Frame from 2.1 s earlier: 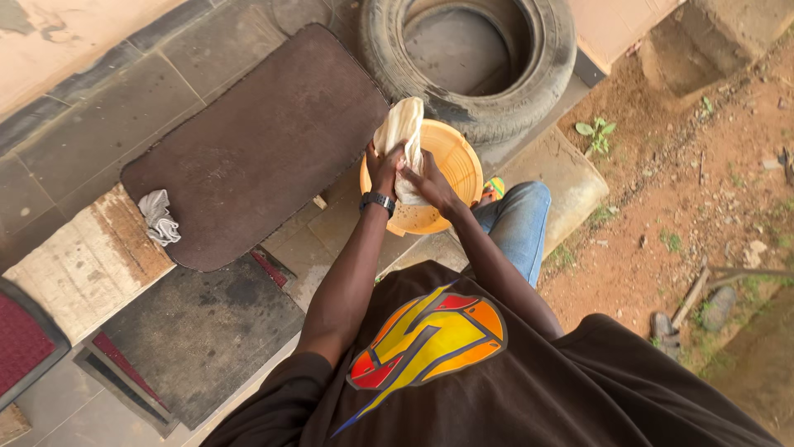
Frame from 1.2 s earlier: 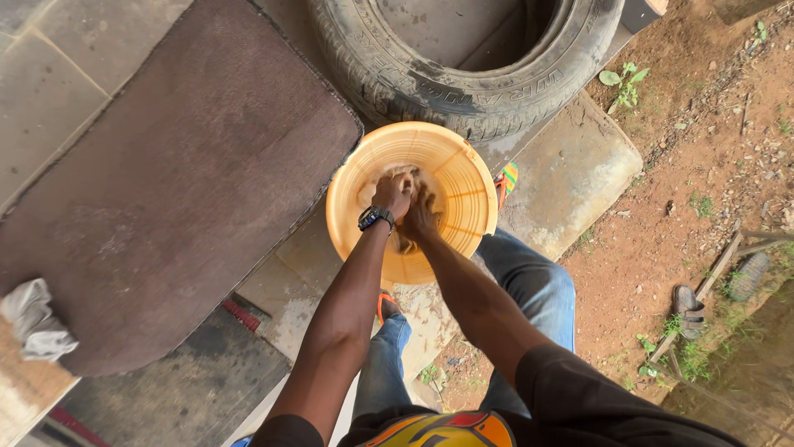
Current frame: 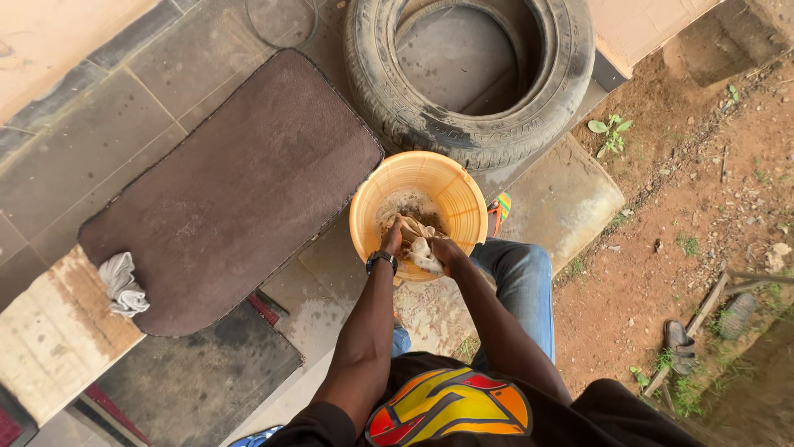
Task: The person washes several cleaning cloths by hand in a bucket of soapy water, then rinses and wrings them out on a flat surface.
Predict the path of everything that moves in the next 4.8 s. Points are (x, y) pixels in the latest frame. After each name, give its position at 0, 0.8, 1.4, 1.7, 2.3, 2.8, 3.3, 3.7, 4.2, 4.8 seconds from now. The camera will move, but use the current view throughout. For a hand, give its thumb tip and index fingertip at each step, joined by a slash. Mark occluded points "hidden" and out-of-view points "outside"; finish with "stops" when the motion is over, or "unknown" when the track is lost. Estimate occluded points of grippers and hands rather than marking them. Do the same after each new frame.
cream cloth: (419, 243) (424, 257) (425, 244) (428, 235) (448, 261) (434, 222) (446, 227) (440, 218) (433, 232) (419, 210)
left hand: (399, 209)/(401, 218) (407, 216)/(403, 191) (448, 196)/(441, 191) (451, 192)/(424, 176) (475, 276)/(450, 245) (474, 249)/(450, 236) (466, 255)/(434, 221) (449, 225)/(437, 209) (446, 236)/(423, 207) (256, 236)/(235, 222)
right hand: (427, 240)/(418, 245) (446, 258)/(423, 253) (420, 261)/(419, 240) (424, 252)/(445, 227) (432, 221)/(426, 239) (468, 200)/(431, 200) (461, 202)/(432, 204) (449, 204)/(428, 205) (434, 207)/(422, 207) (422, 180)/(405, 180)

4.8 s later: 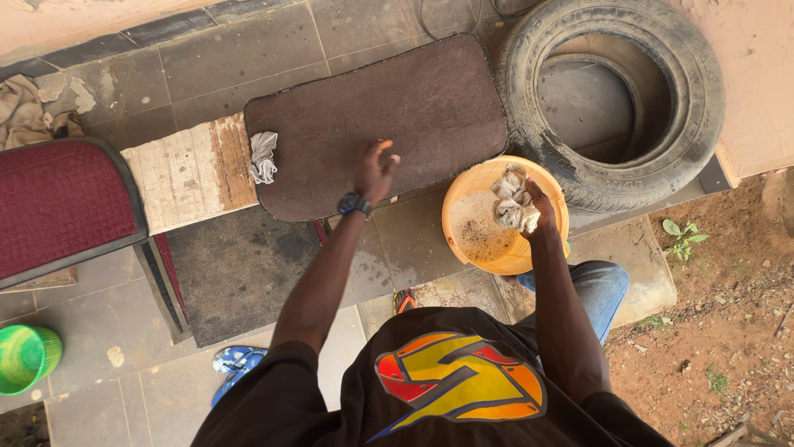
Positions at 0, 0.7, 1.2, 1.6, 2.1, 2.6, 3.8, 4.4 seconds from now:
cream cloth: (514, 201) (489, 148) (491, 150) (478, 136) (421, 100) (337, 128) (323, 125) (468, 73)
left hand: (398, 154)/(389, 138) (334, 148)/(322, 128) (337, 146)/(325, 120) (341, 149)/(318, 122) (345, 147)/(316, 120) (338, 159)/(311, 122) (342, 151)/(314, 127) (339, 147)/(308, 120)
right hand: (530, 180)/(516, 175) (501, 121)/(496, 119) (508, 126)/(499, 123) (493, 108)/(493, 100) (412, 80)/(438, 51) (316, 122)/(308, 97) (308, 118)/(280, 114) (462, 58)/(448, 46)

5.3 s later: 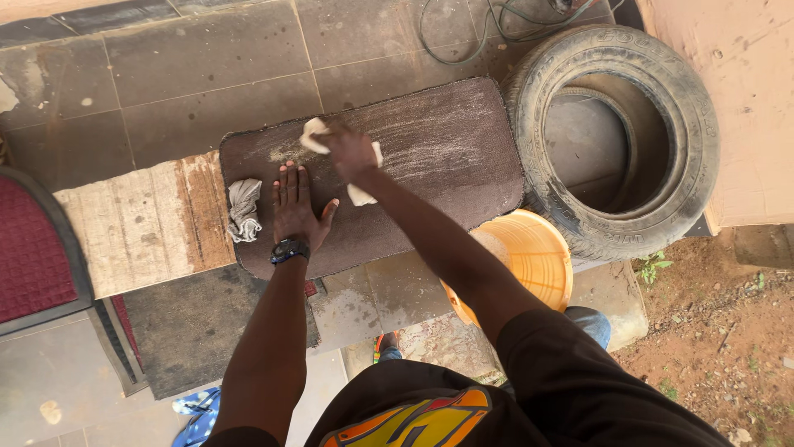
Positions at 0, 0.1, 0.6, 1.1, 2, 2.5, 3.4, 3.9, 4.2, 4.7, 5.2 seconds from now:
cream cloth: (347, 159) (388, 140) (485, 117) (331, 161) (412, 135) (332, 162) (367, 168) (384, 160) (457, 132) (349, 177) (463, 124)
left hand: (336, 200)/(301, 166) (336, 199)/(300, 165) (336, 195)/(300, 162) (342, 200)/(306, 166) (343, 199)/(305, 167) (342, 198)/(301, 166) (342, 198)/(297, 166) (327, 202)/(285, 162) (342, 197)/(290, 161) (315, 184)/(274, 156) (328, 193)/(284, 159)
right hand: (335, 139)/(310, 132) (379, 127)/(362, 111) (487, 101)/(477, 78) (290, 159)/(288, 134) (386, 114)/(381, 99) (282, 147)/(284, 125) (307, 150)/(317, 129) (340, 145)/(340, 130) (439, 99)/(446, 90) (299, 166)/(293, 149) (452, 87)/(458, 76)

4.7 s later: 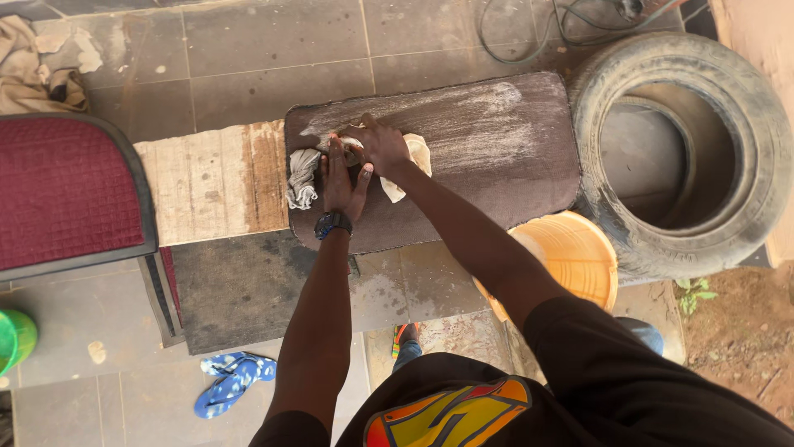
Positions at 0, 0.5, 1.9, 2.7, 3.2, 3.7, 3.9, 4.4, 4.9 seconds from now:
cream cloth: (399, 161) (517, 122) (516, 145) (468, 163) (512, 172) stops
small grey cloth: (303, 178) (303, 178) (303, 178) (303, 178) (303, 178) (303, 178) (308, 204) (364, 144) (417, 144)
left hand: (369, 163)/(332, 132) (378, 174)/(340, 137) (380, 172)/(346, 138) (374, 171)/(344, 140) (389, 174)/(351, 141) (400, 182)/(365, 151) (394, 184)/(362, 152) (397, 184)/(367, 151) (391, 181)/(368, 153)
right hand: (352, 145)/(348, 128) (510, 84)/(517, 73) (506, 106)/(519, 96) (438, 134)/(447, 118) (494, 139)/(518, 116) (341, 195)/(323, 171) (320, 198)/(300, 194) (378, 124)/(384, 122) (449, 75)/(448, 79)

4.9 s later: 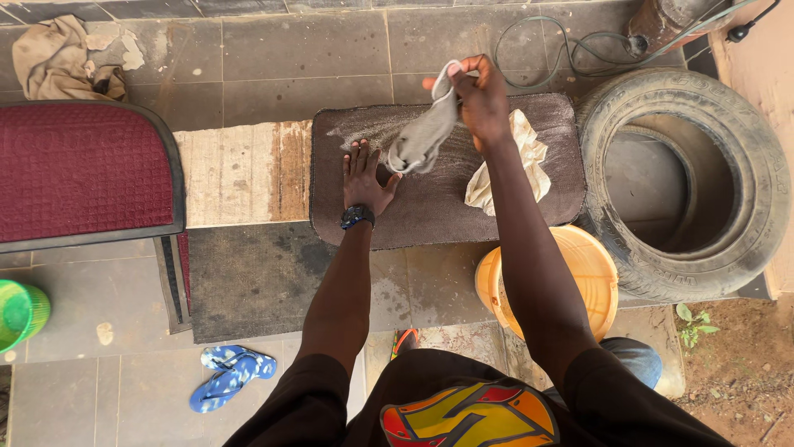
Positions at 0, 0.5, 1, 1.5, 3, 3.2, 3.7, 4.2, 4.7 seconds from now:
small grey cloth: (424, 128) (454, 110) (414, 123) (388, 143) (416, 124) (357, 119) (473, 97) (499, 99) (406, 124)
left hand: (397, 175)/(378, 148) (396, 172)/(379, 147) (365, 153)/(369, 134) (357, 163)/(329, 147) (355, 172)/(341, 144) stops
right hand: (456, 66)/(454, 70) (450, 34)/(447, 38) (477, 43)/(477, 46) (460, 104)/(469, 94) (382, 125)/(392, 120) (323, 133)/(336, 122) (476, 113)/(495, 116) (483, 109)/(489, 120) (414, 135)/(407, 121)

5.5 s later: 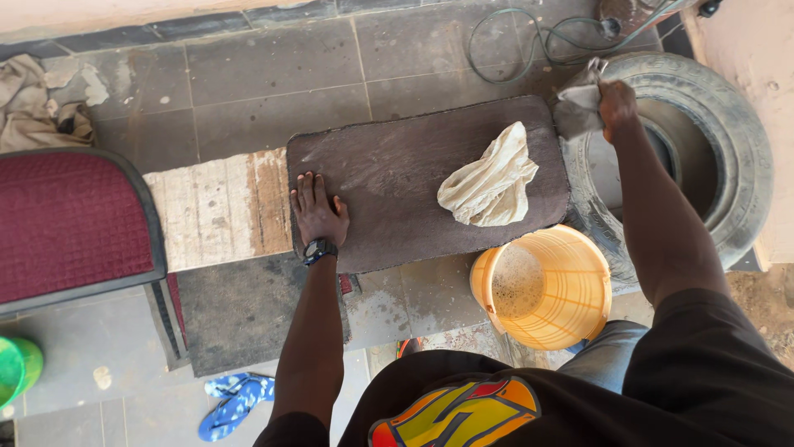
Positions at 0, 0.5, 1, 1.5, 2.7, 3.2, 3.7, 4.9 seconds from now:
small grey cloth: (579, 102) (497, 120) (395, 145) (344, 139) (331, 132) (390, 124) (470, 112) (538, 126)
left hand: (333, 200)/(315, 176) (334, 198)/(315, 174) (329, 197)/(315, 176) (324, 201)/(303, 170) (338, 184)/(314, 160) (339, 187)/(312, 164) (349, 193)/(320, 170) (347, 184)/(317, 162)
right hand: (600, 80)/(591, 87) (457, 119)/(472, 117) (367, 170)/(364, 170) (308, 169)/(307, 163) (293, 140)/(303, 134) (383, 140)/(401, 144) (471, 119)/(486, 122) (506, 131)/(514, 135)

